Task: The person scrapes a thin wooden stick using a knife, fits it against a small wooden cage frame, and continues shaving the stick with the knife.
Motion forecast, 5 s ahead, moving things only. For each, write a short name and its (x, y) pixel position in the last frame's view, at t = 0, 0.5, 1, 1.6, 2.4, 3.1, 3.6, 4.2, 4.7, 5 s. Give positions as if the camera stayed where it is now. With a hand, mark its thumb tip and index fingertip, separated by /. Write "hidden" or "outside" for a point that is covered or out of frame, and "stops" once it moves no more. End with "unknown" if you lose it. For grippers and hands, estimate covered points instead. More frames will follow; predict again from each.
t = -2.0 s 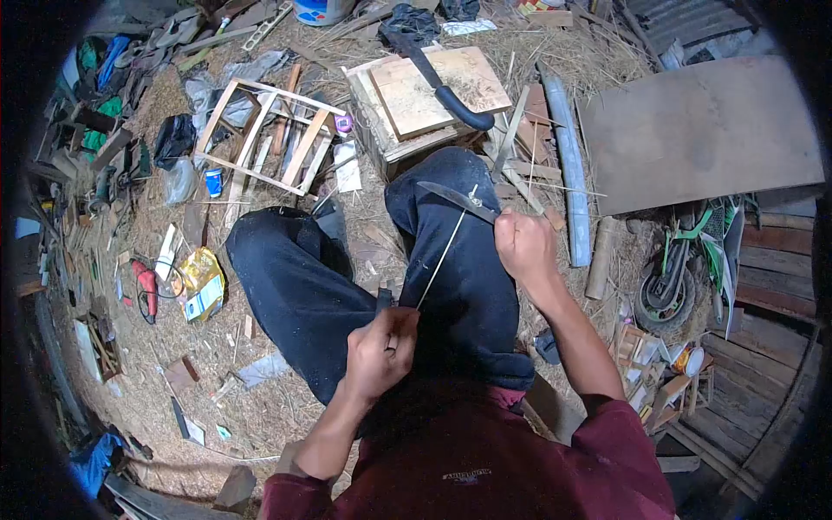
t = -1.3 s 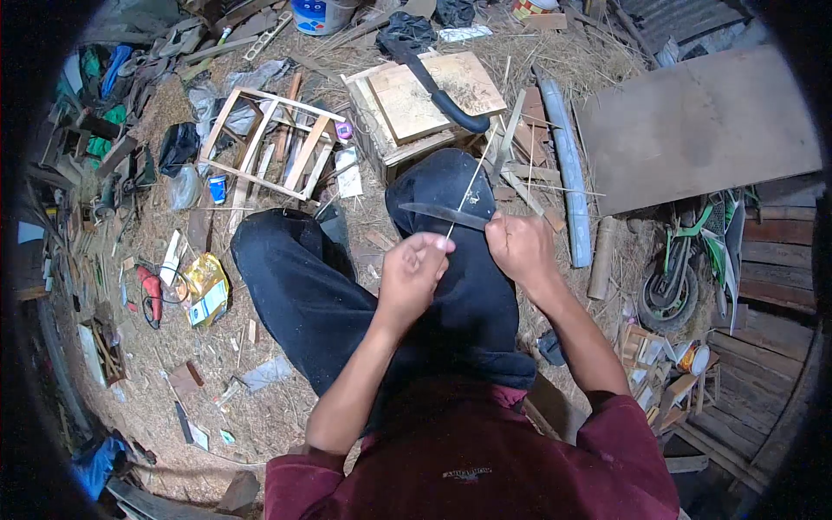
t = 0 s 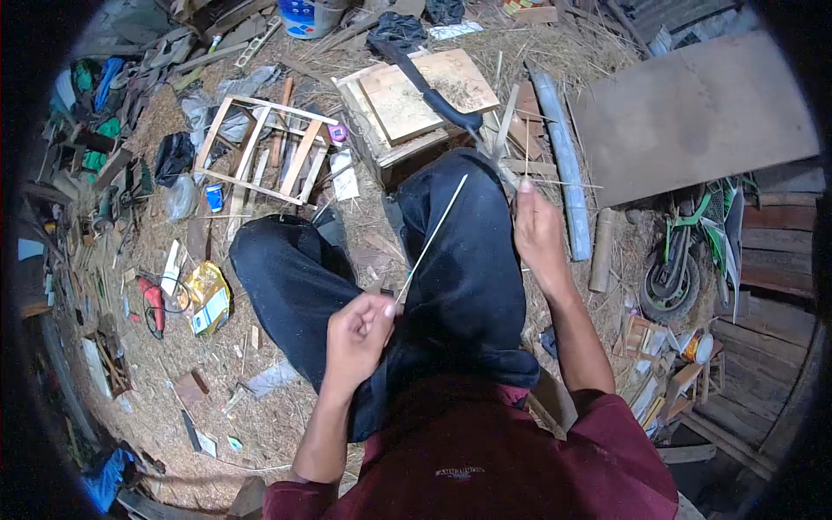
knife with black handle: (504, 173) (434, 204) (455, 186) (435, 216) (488, 160) (454, 193) (496, 156) (471, 138) (444, 190) (442, 197)
thin wooden stick: (430, 242) (454, 184) (431, 248) (458, 188) (447, 228) (433, 246) (436, 211) (423, 232) (356, 183) (330, 171)
left hand: (392, 305)/(399, 310) (436, 223)/(432, 229) (391, 303)/(391, 302) (431, 240)/(427, 238) (408, 288)/(408, 285) (395, 300)/(397, 303) (405, 270)/(416, 276) (409, 269)/(421, 273) (370, 222)/(383, 215) (362, 209)/(375, 203)
right hand: (523, 185)/(516, 199) (470, 238)/(443, 198) (480, 224)/(465, 182) (469, 246)/(446, 208) (502, 207)/(501, 161) (482, 226)/(469, 183) (467, 200)/(464, 196) (439, 180)/(436, 184) (421, 252)/(422, 241) (421, 256)/(421, 249)

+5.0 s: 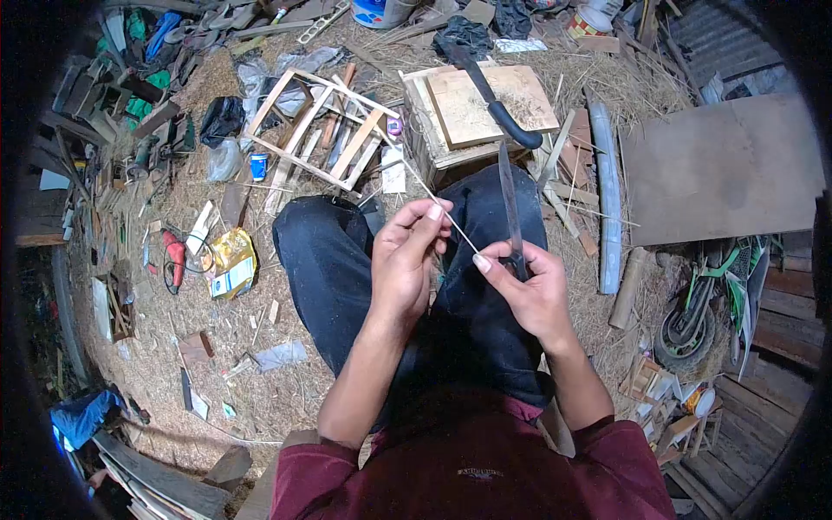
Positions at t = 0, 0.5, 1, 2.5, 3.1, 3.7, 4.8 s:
knife with black handle: (511, 211) (495, 230) (559, 175) (500, 234) (532, 204) (521, 221) (514, 236)
thin wooden stick: (407, 164) (383, 222) (501, 209) (523, 217) (492, 257) (506, 253) (517, 243)
left hand: (434, 207)/(446, 203) (400, 203)/(404, 186) (468, 241)/(471, 243) (491, 255)/(492, 259) (451, 304)/(458, 306) (486, 271)/(491, 281) (502, 256)/(506, 268)
right hand: (481, 263)/(482, 257) (505, 264)/(507, 252) (558, 218)/(569, 166) (531, 267)/(513, 229) (550, 245)/(555, 203) (541, 259)/(534, 218) (541, 271)/(528, 232)

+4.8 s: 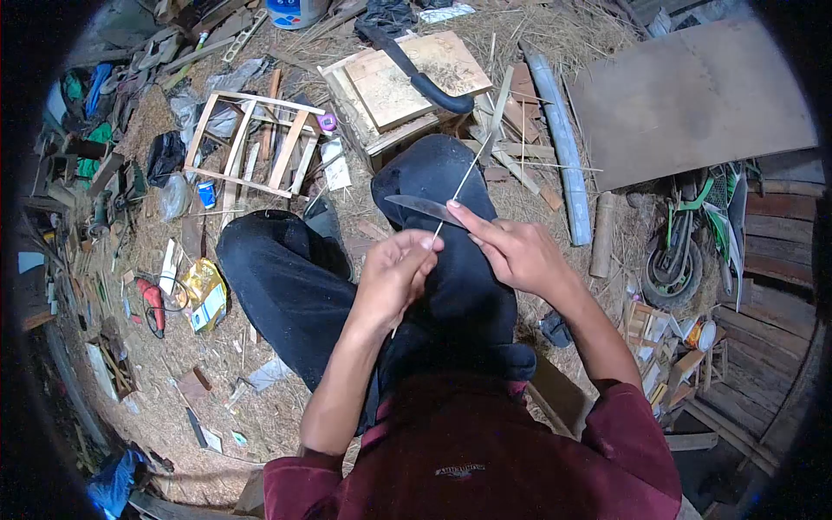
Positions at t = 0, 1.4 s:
knife with black handle: (441, 212) (466, 160)
thin wooden stick: (445, 218) (321, 177)
left hand: (429, 236)/(439, 247) (293, 170)/(310, 165)
right hand: (481, 242)/(453, 205) (416, 220)/(415, 221)

